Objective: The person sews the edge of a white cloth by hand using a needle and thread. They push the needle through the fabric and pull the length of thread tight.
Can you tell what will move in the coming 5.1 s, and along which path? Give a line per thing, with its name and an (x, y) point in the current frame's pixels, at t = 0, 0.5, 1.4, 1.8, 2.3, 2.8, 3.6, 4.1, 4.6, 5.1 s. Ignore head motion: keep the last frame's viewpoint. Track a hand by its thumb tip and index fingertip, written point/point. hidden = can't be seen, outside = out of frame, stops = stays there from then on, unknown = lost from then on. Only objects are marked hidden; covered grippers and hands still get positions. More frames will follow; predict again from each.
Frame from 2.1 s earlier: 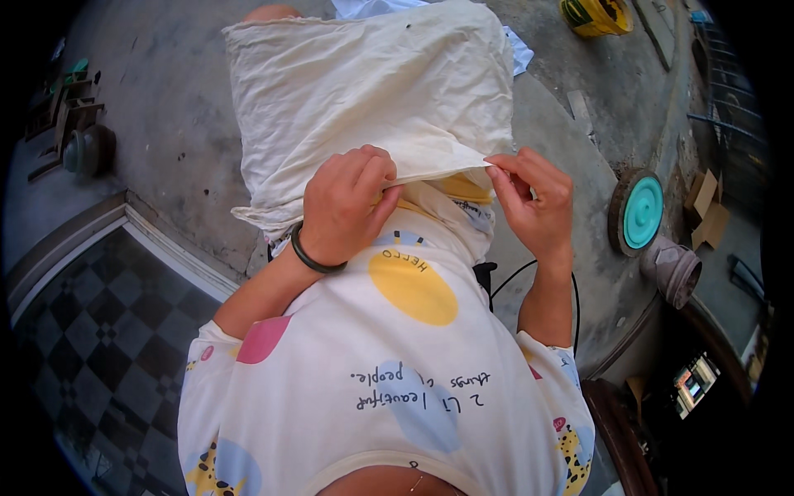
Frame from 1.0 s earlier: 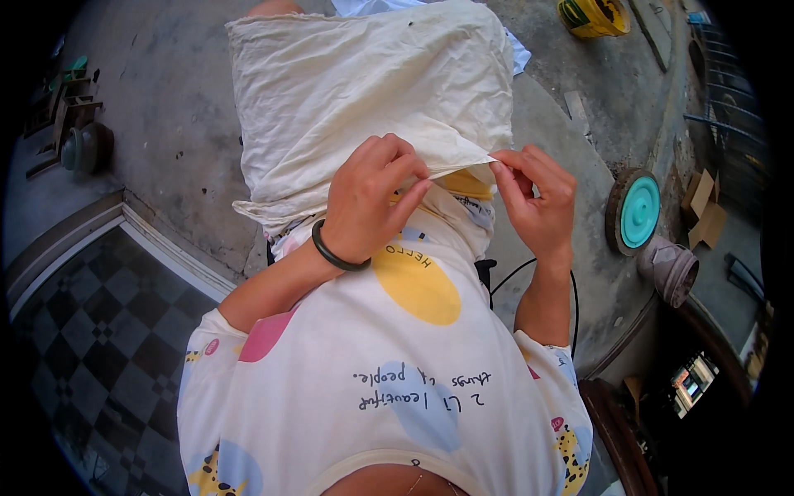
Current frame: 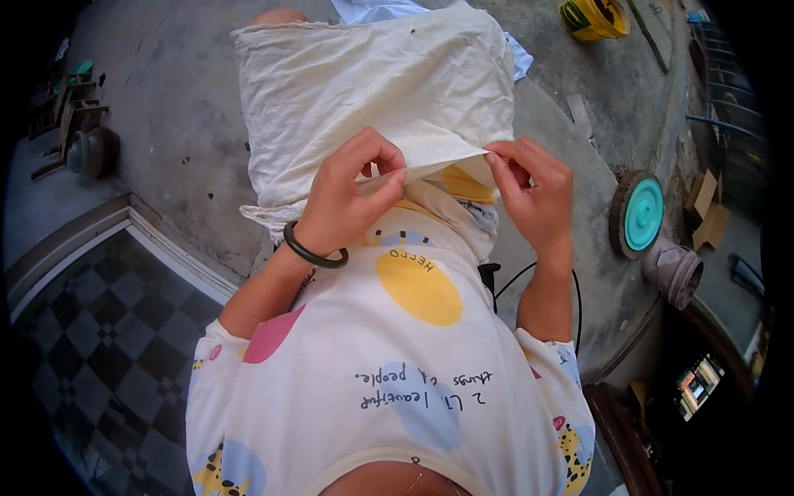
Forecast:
sewing needle with thread: hidden hidden hidden hidden hidden (451, 159) (471, 153) hidden hidden hidden
left hand: (393, 169)/(394, 163) (411, 162)/(401, 162) (401, 146)/(400, 143) (400, 150)/(401, 148) (399, 155)/(399, 147) (408, 161)/(401, 153) (397, 174)/(390, 168) (396, 176)/(387, 171) (391, 170)/(399, 159) (391, 193)/(399, 186)
right hand: (492, 154)/(494, 150) (483, 138)/(485, 136) (434, 161)/(428, 158) (430, 156)/(422, 147) (435, 158)/(431, 151) (432, 158)/(432, 150) (458, 160)/(462, 151) (480, 170)/(494, 171) (487, 177)/(502, 179) (489, 194)/(507, 197)

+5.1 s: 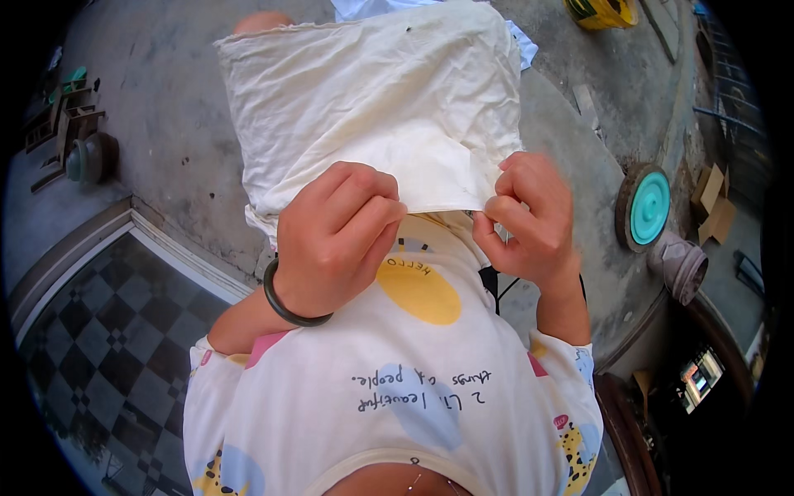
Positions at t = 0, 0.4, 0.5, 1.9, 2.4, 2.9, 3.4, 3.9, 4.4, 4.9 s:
white cloth: (376, 112) (373, 137) (370, 140) (372, 134) stops
left hand: (385, 213)/(393, 209) (370, 250)/(378, 245) (365, 254)/(372, 251) (422, 245)/(422, 223) (420, 233)/(417, 229) (417, 246)/(416, 234) (420, 241)/(416, 235) (412, 229)/(407, 232) stops
right hand: (489, 209)/(508, 216) (473, 261)/(490, 270) (469, 267)/(483, 278) (462, 232)/(461, 235) (458, 233)/(454, 232) (461, 226)/(459, 231) (459, 228)/(459, 233) (456, 229)/(467, 221) (428, 235)/(438, 232) (431, 239)/(438, 236)

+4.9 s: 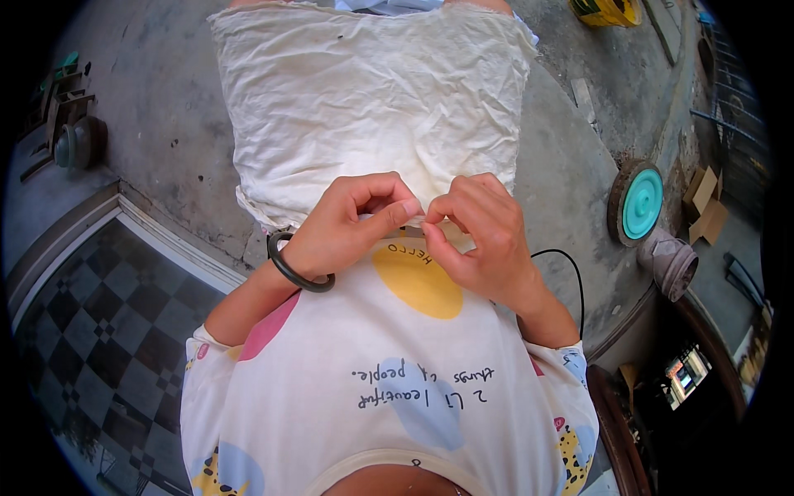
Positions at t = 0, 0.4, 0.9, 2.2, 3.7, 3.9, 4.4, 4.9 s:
sewing needle with thread: (423, 219) (425, 221) hidden hidden hidden hidden hidden (435, 234)
left hand: (413, 207)/(411, 217) (416, 231)/(414, 223) (407, 220)/(408, 216) (409, 223)/(420, 215) (401, 236)/(401, 224) (409, 232)/(408, 220) (416, 233)/(415, 226) (416, 234)/(417, 230)
right hand: (435, 223)/(444, 220) (436, 222)/(445, 217) (441, 223)/(452, 213) (456, 231)/(458, 227) (446, 254)/(450, 234) (445, 247)/(446, 227) (450, 233)/(454, 232) (442, 230)/(447, 228)

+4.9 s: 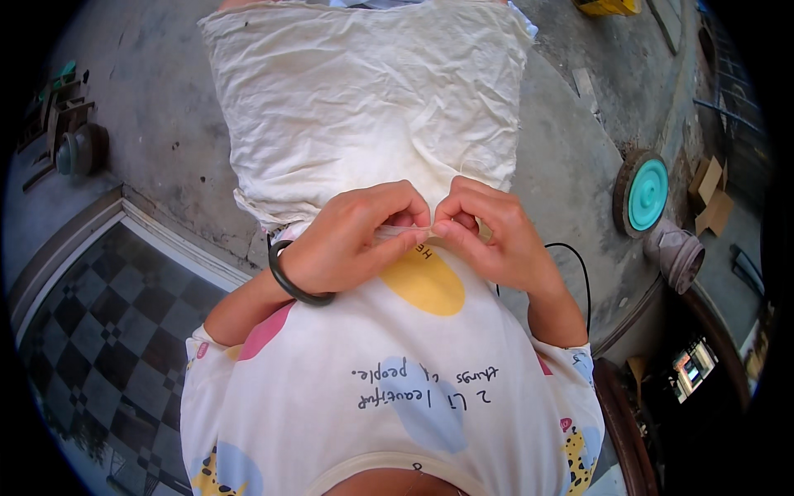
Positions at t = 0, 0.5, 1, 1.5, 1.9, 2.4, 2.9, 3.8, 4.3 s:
left hand: (413, 230)/(414, 225) (414, 232)/(412, 224) (412, 224)/(407, 225) (415, 230)/(409, 231) (417, 239)/(412, 231) (408, 219)/(407, 217) (403, 211)/(402, 213) (406, 222)/(410, 216) (408, 201)/(424, 189)
right hand: (440, 225)/(445, 222) (444, 220)/(446, 222) (437, 233)/(441, 224) (433, 235)/(438, 224) (439, 232)/(440, 224) (442, 233)/(445, 222) (448, 233)/(452, 230) (456, 226)/(457, 223) (477, 212)/(475, 202)

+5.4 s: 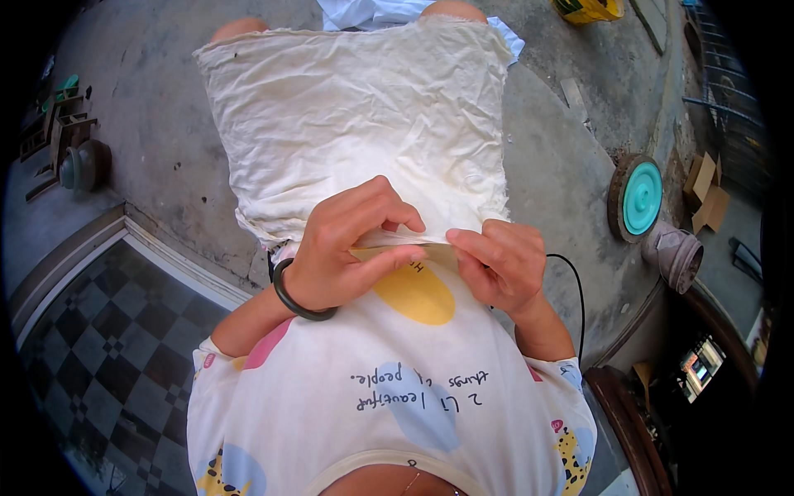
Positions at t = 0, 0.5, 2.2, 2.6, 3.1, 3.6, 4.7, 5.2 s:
white cloth: (365, 129) (363, 128) (342, 113) (344, 114) (345, 117) (346, 118) (345, 122) (348, 116)
sewing needle with thread: hidden hidden hidden hidden hidden hidden (540, 235) (484, 286)
left hand: (409, 245)/(410, 228) (385, 213)/(397, 207) (402, 174)/(394, 159) (398, 179)/(391, 167) (400, 178)/(396, 171) (379, 187)/(366, 191) (375, 192)/(387, 178) (360, 175)/(361, 172)
right hand: (462, 238)/(455, 230) (456, 233)/(454, 224) (493, 134)/(495, 141) (494, 138)/(494, 145) (495, 138)/(496, 146) (495, 173)/(497, 176) (498, 195)/(500, 191) (468, 228)/(457, 225)

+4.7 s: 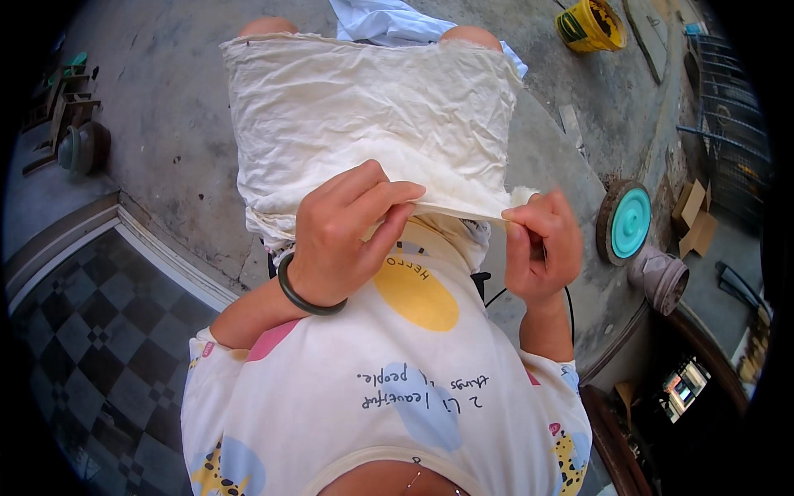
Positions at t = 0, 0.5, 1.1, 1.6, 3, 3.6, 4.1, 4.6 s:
white cloth: (373, 134) (376, 129) (377, 130) (382, 122) (383, 121) (395, 121) stops
sewing needle with thread: (543, 252) (489, 296) hidden hidden hidden hidden hidden hidden
left hand: (394, 203)/(409, 191) (383, 186)/(387, 183) (381, 185)/(376, 183) (410, 187)/(380, 182) (420, 184)/(423, 181) (414, 178)/(415, 176) (416, 185)/(418, 182) (416, 189)/(420, 185)
right hand: (507, 214)/(511, 210) (475, 243)/(469, 238) (467, 200)/(466, 203) (460, 181)/(460, 187) (468, 175)/(466, 167) (459, 201)/(460, 197) stops

